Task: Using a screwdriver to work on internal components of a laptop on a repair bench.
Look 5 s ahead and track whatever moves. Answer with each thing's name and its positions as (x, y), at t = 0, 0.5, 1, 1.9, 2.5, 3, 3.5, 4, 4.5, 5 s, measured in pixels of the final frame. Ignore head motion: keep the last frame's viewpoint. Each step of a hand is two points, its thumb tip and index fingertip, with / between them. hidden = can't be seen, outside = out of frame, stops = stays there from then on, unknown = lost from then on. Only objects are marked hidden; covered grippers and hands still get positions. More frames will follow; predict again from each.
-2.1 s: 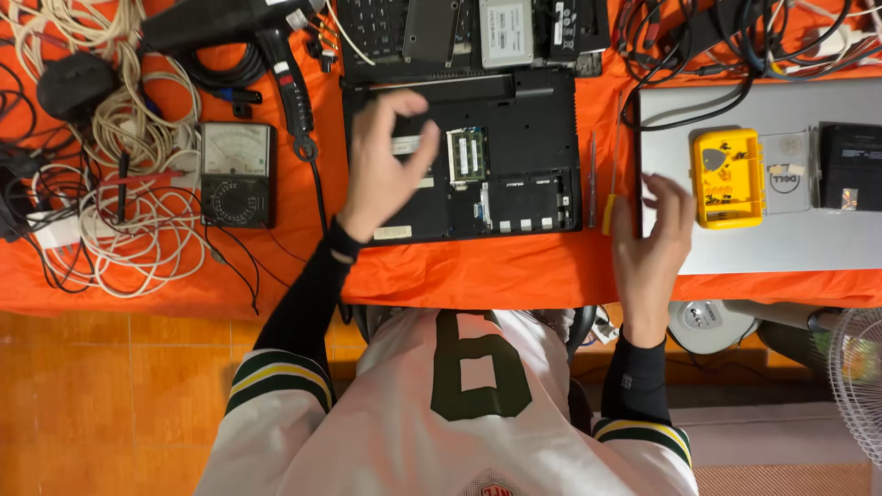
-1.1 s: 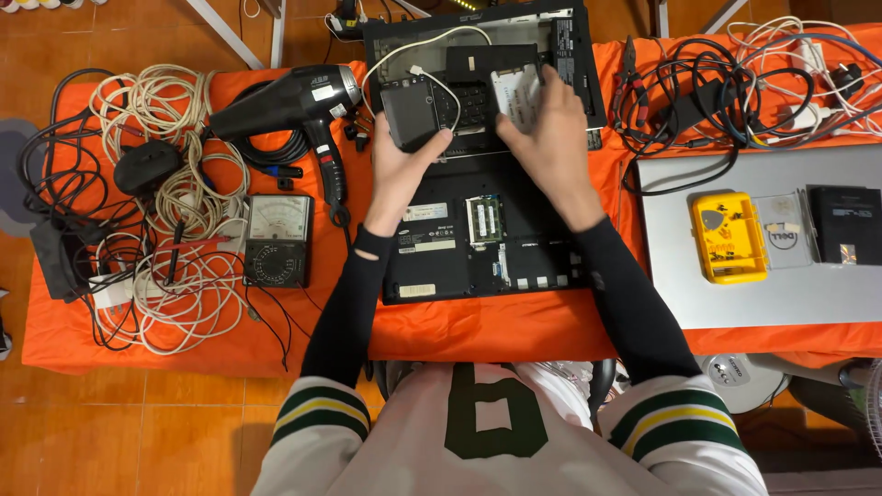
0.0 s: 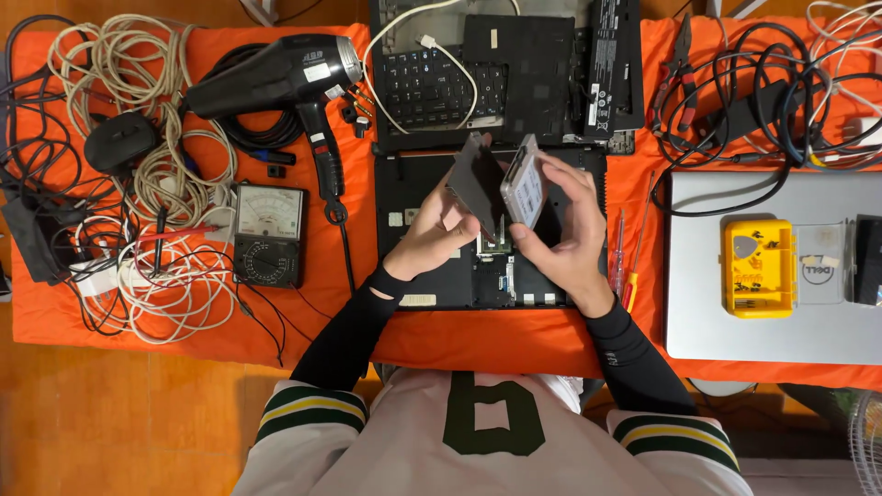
silver SSD with white label: (524, 183) (527, 187) (492, 219) (482, 188) (477, 188) (497, 216) (505, 228) (506, 232) (507, 236) (503, 228)
black and metal drive caddy: (477, 185) (475, 205) (465, 216) (467, 184) (463, 183) (492, 215) (502, 227) (503, 231) (503, 234) (500, 226)
left hand: (475, 224)/(474, 143) (449, 166)/(502, 160) (463, 191)/(486, 162) (486, 206)/(485, 148) (458, 185)/(478, 141) (501, 230)/(498, 155) (511, 248)/(512, 185) (510, 249)/(512, 194) (511, 255)/(514, 196) (508, 244)/(511, 196)
right hand: (512, 224)/(547, 166) (527, 228)/(545, 173) (502, 254)/(496, 208) (500, 240)/(508, 182) (508, 227)/(500, 203) (479, 271)/(506, 178) (482, 279)/(507, 176) (484, 280)/(507, 180) (483, 282)/(508, 184) (481, 278)/(503, 179)

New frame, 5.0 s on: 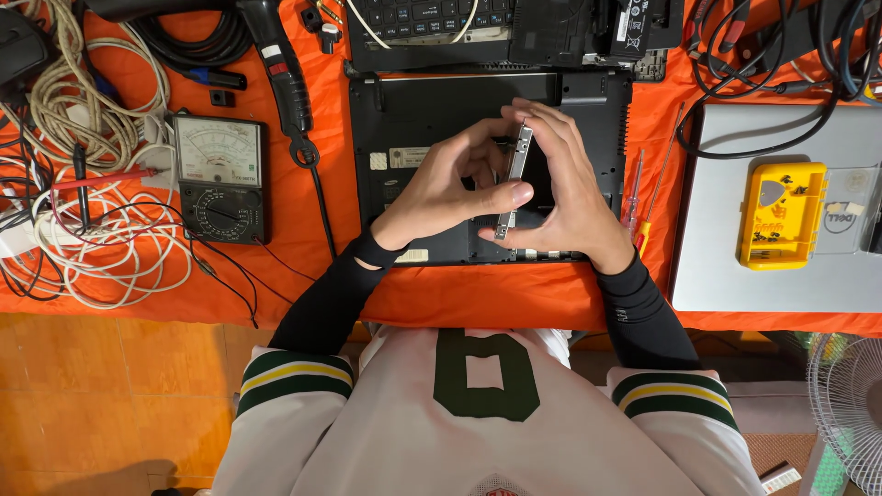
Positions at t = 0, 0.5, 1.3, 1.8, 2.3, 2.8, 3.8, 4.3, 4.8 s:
right hand: (483, 233)/(519, 116) (483, 233)/(521, 118) (481, 241)/(520, 128) (484, 235)/(537, 109) (481, 231)/(536, 108) (484, 237)/(526, 123) (481, 229)/(522, 112) (478, 227)/(521, 112) (481, 230)/(512, 115)

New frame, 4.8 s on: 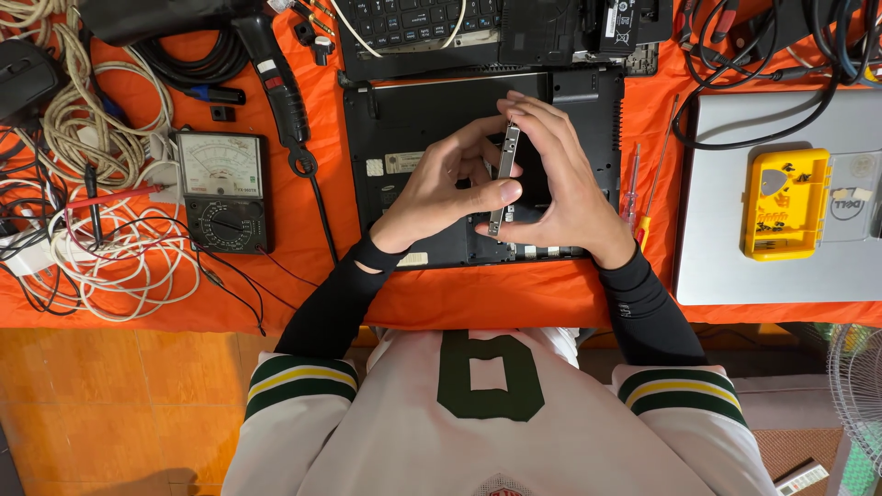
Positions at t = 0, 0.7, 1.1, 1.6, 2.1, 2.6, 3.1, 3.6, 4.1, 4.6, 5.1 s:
silver SSD with white label: (506, 178) (507, 187) (509, 190) (508, 179) (498, 164) (483, 153) (482, 143) (482, 143) (485, 144) (486, 136) (488, 132)
black and metal drive caddy: (503, 178) (504, 187) (506, 190) (505, 178) (496, 161) (479, 149) (476, 138) (477, 139) (480, 140) (475, 133) (477, 130)
yellow and red screwdriver: (646, 215) (646, 215) (646, 215) (646, 215) (646, 215) (646, 215) (646, 215) (642, 216) (717, 217) outside outside
left hand: (512, 192)/(516, 124) (510, 211)/(518, 135) (514, 211)/(517, 145) (514, 195)/(518, 132) (508, 177)/(508, 123) (499, 160)/(502, 111) (492, 150)/(502, 100) (495, 150)/(503, 101) (498, 153)/(505, 103) (495, 144)/(507, 94) (497, 143)/(504, 90)
right hand: (481, 227)/(508, 111) (481, 234)/(510, 127) (483, 234)/(511, 128) (475, 245)/(520, 108) (486, 250)/(550, 100) (667, 269)/(683, 267) (642, 269)/(672, 263) (640, 259)/(658, 257) (736, 261)/(753, 265) outside outside

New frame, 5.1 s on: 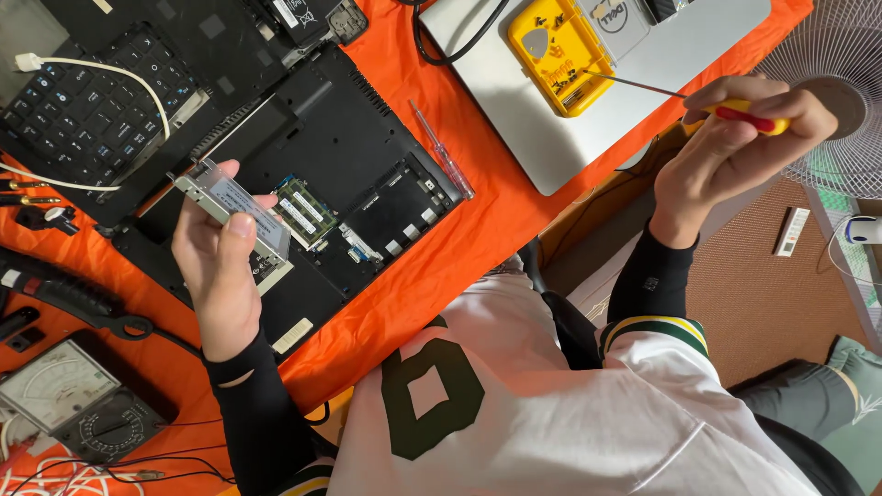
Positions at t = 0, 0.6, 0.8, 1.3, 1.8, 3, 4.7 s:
yellow and red screwdriver: (703, 102) (689, 97) (687, 98) (686, 96) (684, 93) (695, 70) hidden
left hand: (245, 217)/(230, 167) (248, 214)/(235, 166) (247, 213)/(234, 165) (246, 215)/(233, 166) (246, 216)/(233, 168) (244, 217)/(230, 165) (249, 228)/(235, 190)
right hand: (741, 132)/(763, 101) (724, 122)/(738, 98) (722, 123)/(738, 98) (719, 123)/(736, 97) (716, 118)/(731, 94) (738, 88)/(755, 61) unknown

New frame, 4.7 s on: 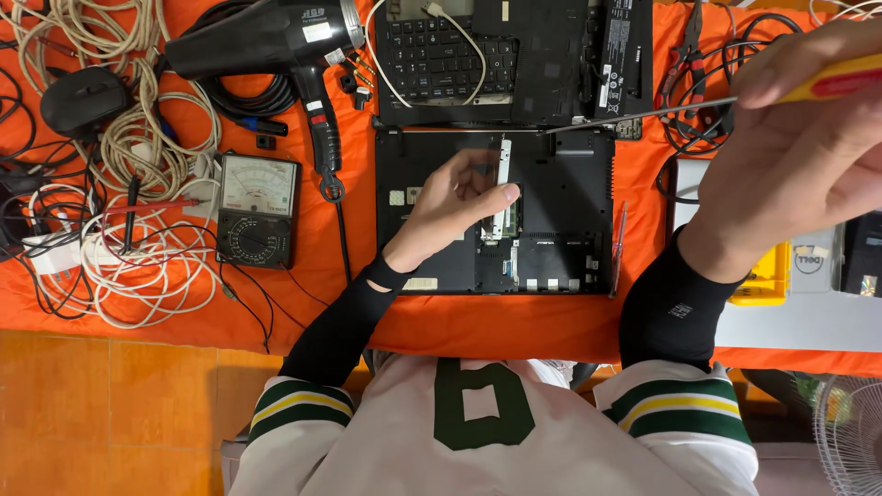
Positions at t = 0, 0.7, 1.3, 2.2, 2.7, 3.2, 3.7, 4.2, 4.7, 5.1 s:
yellow and red screwdriver: hidden (728, 103) (728, 107) (708, 107) (657, 109) (643, 113) (615, 137) (615, 136) (611, 134) (614, 127)
tiny screw: hidden (535, 150) (541, 159) (528, 160) (518, 167) (516, 168) (519, 171) (537, 179) stops

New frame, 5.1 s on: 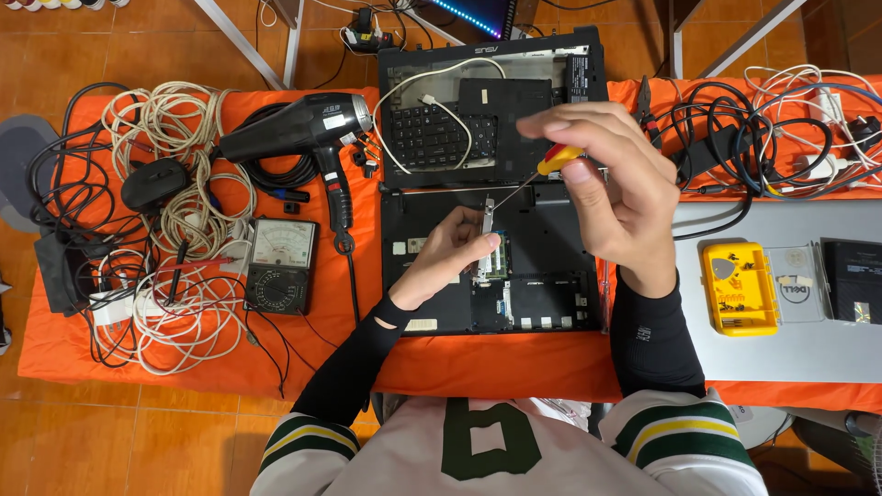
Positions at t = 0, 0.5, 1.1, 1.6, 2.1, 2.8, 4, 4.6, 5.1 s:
right hand: (555, 158)/(548, 126) (557, 154)/(552, 122) (547, 160)/(550, 125) (547, 163)/(559, 129) (540, 167)/(561, 127) (536, 173)/(554, 123) (542, 164)/(556, 128) (549, 157)/(557, 134) (537, 164)/(552, 143)

